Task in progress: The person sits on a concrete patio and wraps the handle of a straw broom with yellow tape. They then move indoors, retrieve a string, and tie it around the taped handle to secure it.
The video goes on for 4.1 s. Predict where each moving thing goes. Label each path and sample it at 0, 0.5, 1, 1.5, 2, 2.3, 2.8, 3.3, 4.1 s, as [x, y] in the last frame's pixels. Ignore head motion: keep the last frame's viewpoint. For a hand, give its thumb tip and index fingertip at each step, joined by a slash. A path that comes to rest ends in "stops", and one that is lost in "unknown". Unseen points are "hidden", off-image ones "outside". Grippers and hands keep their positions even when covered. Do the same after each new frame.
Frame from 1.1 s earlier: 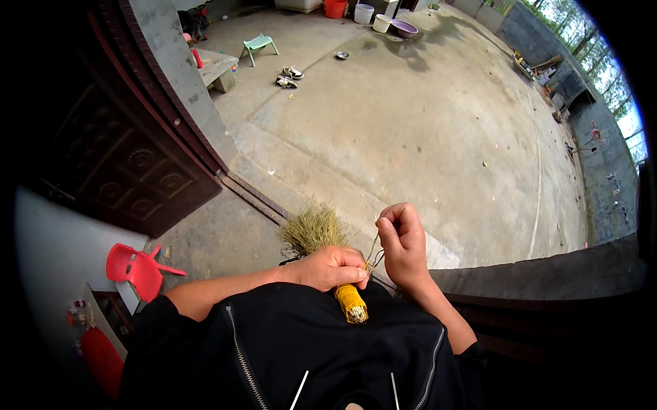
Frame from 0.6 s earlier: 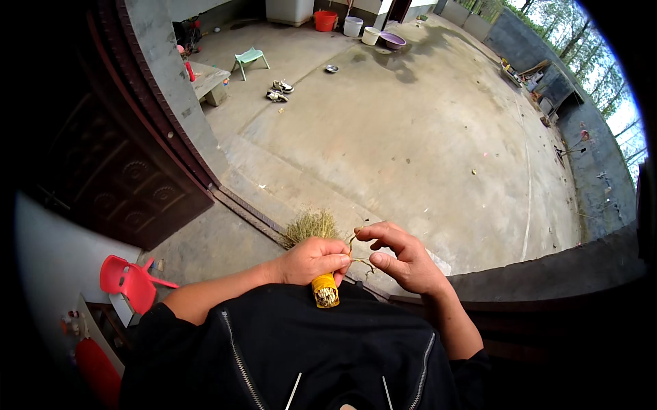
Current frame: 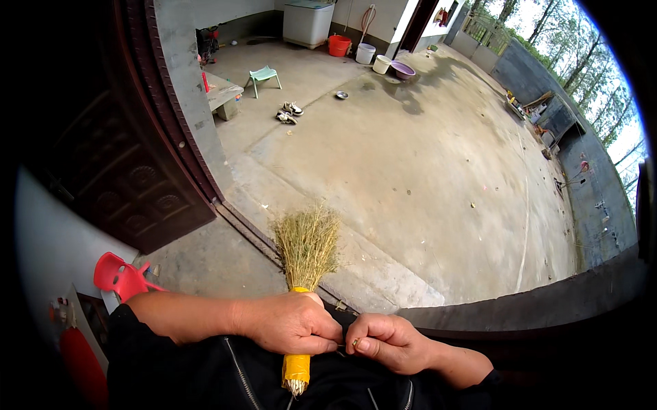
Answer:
straw broom with yellow taped handle: [302, 289] [293, 276] [306, 286] [301, 310] [309, 307] [319, 250] [298, 211] [330, 277] [326, 277]
multicolored twisted string: [345, 346] [360, 301] [331, 333] [351, 375] [390, 291] [380, 266] [349, 241] [369, 235] [362, 264]
left hand: [333, 350]/[325, 347] [333, 303]/[329, 314] [327, 331]/[320, 337] [329, 383]/[313, 377] [321, 343]/[355, 287] [350, 266]/[357, 212] [321, 209]/[315, 187] [360, 290]/[366, 272] [371, 295]/[364, 287]
right hand: [355, 345]/[353, 351] [398, 280]/[372, 243] [426, 291]/[407, 330] [425, 370]/[419, 382] [469, 231]/[456, 266] [438, 207]/[427, 228] [422, 220]/[402, 246] [400, 204]/[388, 205] [389, 255]/[389, 255]

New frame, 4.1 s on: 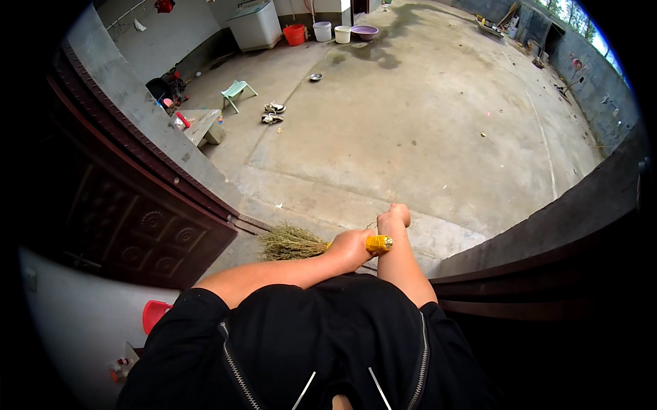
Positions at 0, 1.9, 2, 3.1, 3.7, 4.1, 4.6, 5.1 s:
straw broom with yellow taped handle: [326, 247] [332, 264] [333, 265] [297, 223] [289, 246] [277, 245] [290, 253] [273, 265]
multicolored twisted string: [372, 224] hidden hidden [349, 207] [314, 243] [313, 250] [282, 284] [284, 305]
left hand: [379, 252]/[370, 245] [375, 293]/[373, 283] [375, 293]/[373, 284] [282, 214]/[304, 186] [273, 291]/[293, 230] [282, 297]/[281, 263] [277, 344]/[265, 330] [256, 365]/[253, 354]
right hand: [396, 206]/[396, 206] [370, 243]/[374, 247] [370, 244]/[375, 248] [380, 200]/[388, 196] [312, 254]/[317, 239] [333, 259]/[337, 263] [329, 198]/[337, 249] [311, 225]/[326, 267]

